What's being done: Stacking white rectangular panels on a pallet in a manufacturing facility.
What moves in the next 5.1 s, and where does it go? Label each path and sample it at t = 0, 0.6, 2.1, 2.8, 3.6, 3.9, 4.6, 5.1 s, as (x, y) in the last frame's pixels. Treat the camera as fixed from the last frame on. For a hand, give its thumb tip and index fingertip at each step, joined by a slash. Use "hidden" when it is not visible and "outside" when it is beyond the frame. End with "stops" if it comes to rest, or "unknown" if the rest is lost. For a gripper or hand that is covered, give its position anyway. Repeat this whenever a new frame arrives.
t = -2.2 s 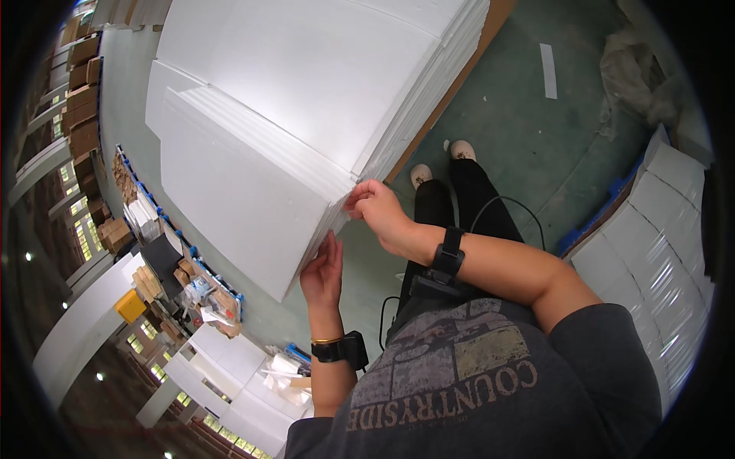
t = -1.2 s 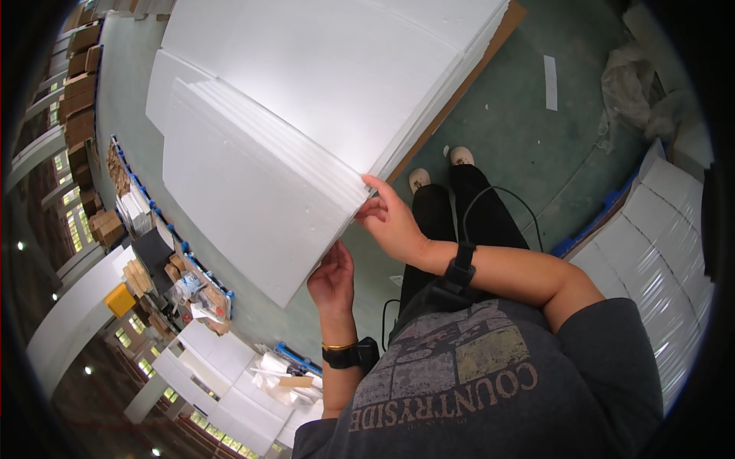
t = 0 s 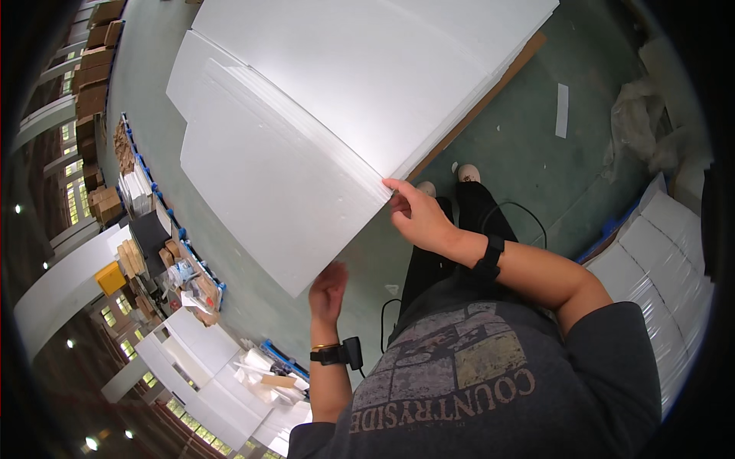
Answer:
stack of white rectangular panels: (279, 178) (276, 175) (288, 164) (291, 170) (272, 175) (270, 182) (264, 170) (264, 170)
left hand: (328, 283)/(326, 261) (286, 265)/(299, 244) (315, 257)/(313, 245) (334, 248)/(324, 248) (327, 258)/(279, 252) (326, 254)/(285, 250) (339, 265)/(295, 247) (256, 213)/(275, 187)
right hand: (396, 213)/(388, 184) (393, 192)/(391, 181) (396, 180)/(403, 170) (394, 184)/(393, 170) (396, 180)/(381, 148) (399, 176)/(391, 150) (442, 126)/(410, 96) (446, 100)/(471, 67)

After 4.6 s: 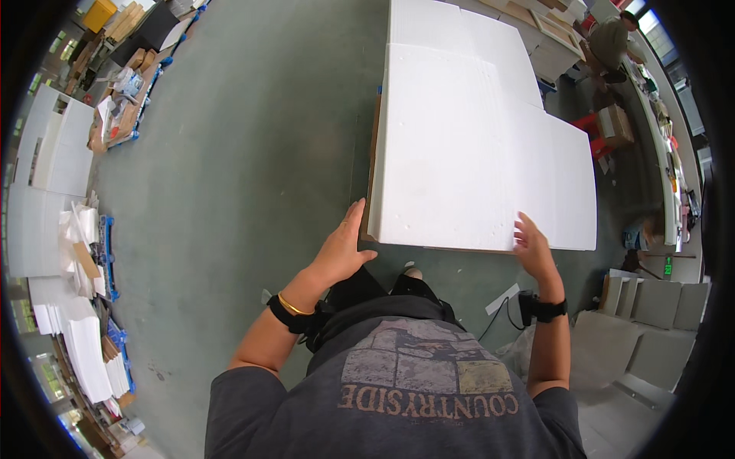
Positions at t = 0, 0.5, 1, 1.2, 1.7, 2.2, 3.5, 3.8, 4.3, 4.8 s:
left hand: (374, 250)/(361, 199) (388, 146)/(382, 145) (392, 124)/(389, 126) (384, 123)/(383, 117) (390, 87)/(399, 78) (381, 94)/(395, 88) (450, 85)/(442, 105) (445, 83)/(439, 101) (448, 84)/(439, 106) (453, 81)/(442, 98)
right hand: (517, 243)/(520, 215) (550, 238)/(557, 236) (522, 303)/(520, 301) (492, 298)/(479, 299) (488, 287)/(463, 271) (490, 314)/(474, 305) (457, 338)/(442, 327) (449, 338)/(436, 325) (461, 321)/(451, 311) (462, 291)/(453, 281)

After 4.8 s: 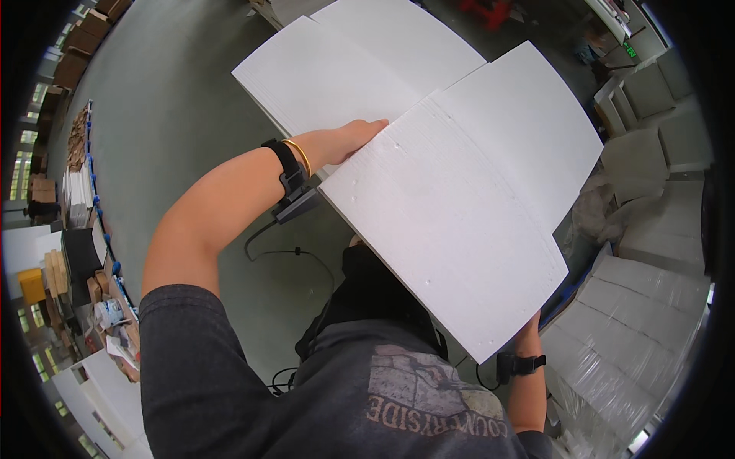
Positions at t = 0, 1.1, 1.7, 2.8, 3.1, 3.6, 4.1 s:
left hand: (387, 126)/(388, 147) (395, 147)/(396, 167) (393, 145)/(392, 170) (391, 139)/(394, 163) (399, 135)/(401, 163) (395, 128)/(392, 150) (289, 185)/(296, 176)
right hand: (530, 290)/(515, 280) (536, 319)/(522, 313) (538, 316)/(522, 311) (534, 311)/(515, 308) (530, 312)/(511, 304) (528, 309)/(512, 299) (576, 277)/(568, 263)

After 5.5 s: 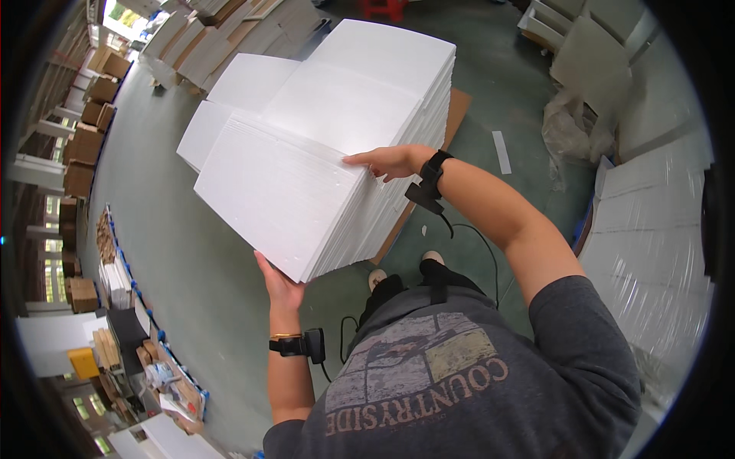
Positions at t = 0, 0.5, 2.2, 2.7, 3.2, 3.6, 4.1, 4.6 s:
stack of white rectangular panels: (279, 197) (275, 196) (277, 197) (283, 199) (289, 194) (295, 190) (305, 199) (299, 198)
left hand: (258, 249)/(286, 237) (311, 278)/(307, 273) unknown
right hand: (347, 158)/(356, 162) (380, 182)/(377, 173) (375, 191)/(373, 189) (355, 150)/(360, 160) (320, 149)/(329, 172) (326, 146)/(336, 170) (266, 112)/(295, 118) (263, 137)/(285, 151)

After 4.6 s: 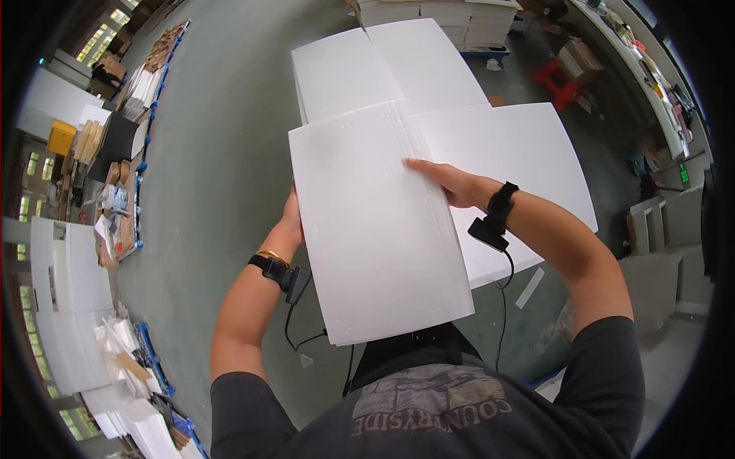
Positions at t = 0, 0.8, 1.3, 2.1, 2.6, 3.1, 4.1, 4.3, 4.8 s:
stack of white rectangular panels: (377, 220) (371, 228) (379, 236) (371, 213) (371, 217) (377, 220) (374, 230) (374, 230) (366, 224)
left hand: (300, 169)/(331, 174) (297, 262)/(327, 254) (336, 281)/(325, 252) (325, 261)/(332, 255) (324, 263)/(329, 257) (316, 265)/(323, 260) (345, 305)/(336, 292) stops
right hand: (410, 160)/(407, 177) (479, 246)/(481, 236) (460, 275)/(449, 271) (443, 253)/(439, 250) (443, 258)/(436, 252) (460, 259)/(451, 251) (441, 286)/(451, 277) (443, 285)/(451, 277) (435, 288)/(442, 281)

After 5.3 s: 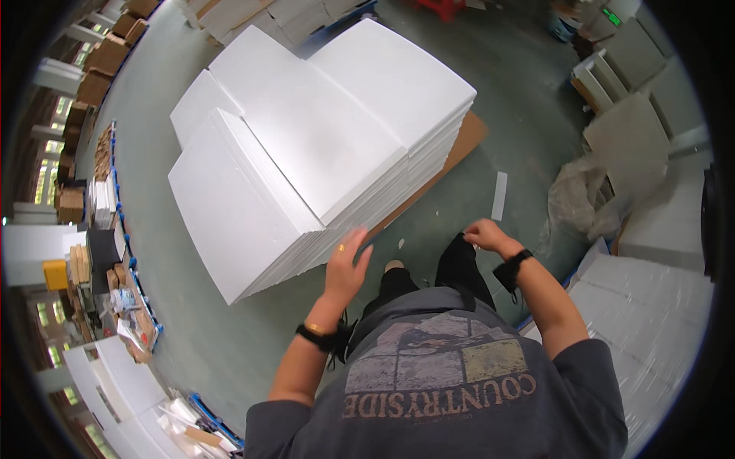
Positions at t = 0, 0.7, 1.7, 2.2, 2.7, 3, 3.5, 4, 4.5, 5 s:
left hand: (370, 250)/(364, 229) (345, 206)/(338, 185) (525, 123)/(519, 127) (553, 67)/(551, 64) (544, 42)/(543, 44) (522, 17)/(522, 19) (502, 5)/(502, 11) outside outside outside
right hand: (466, 239)/(469, 239) (543, 238)/(542, 240) (565, 159)/(564, 181) (589, 103)/(585, 107) (608, 76)/(602, 78) (599, 55)/(593, 58) (571, 8)/(570, 13) outside outside outside

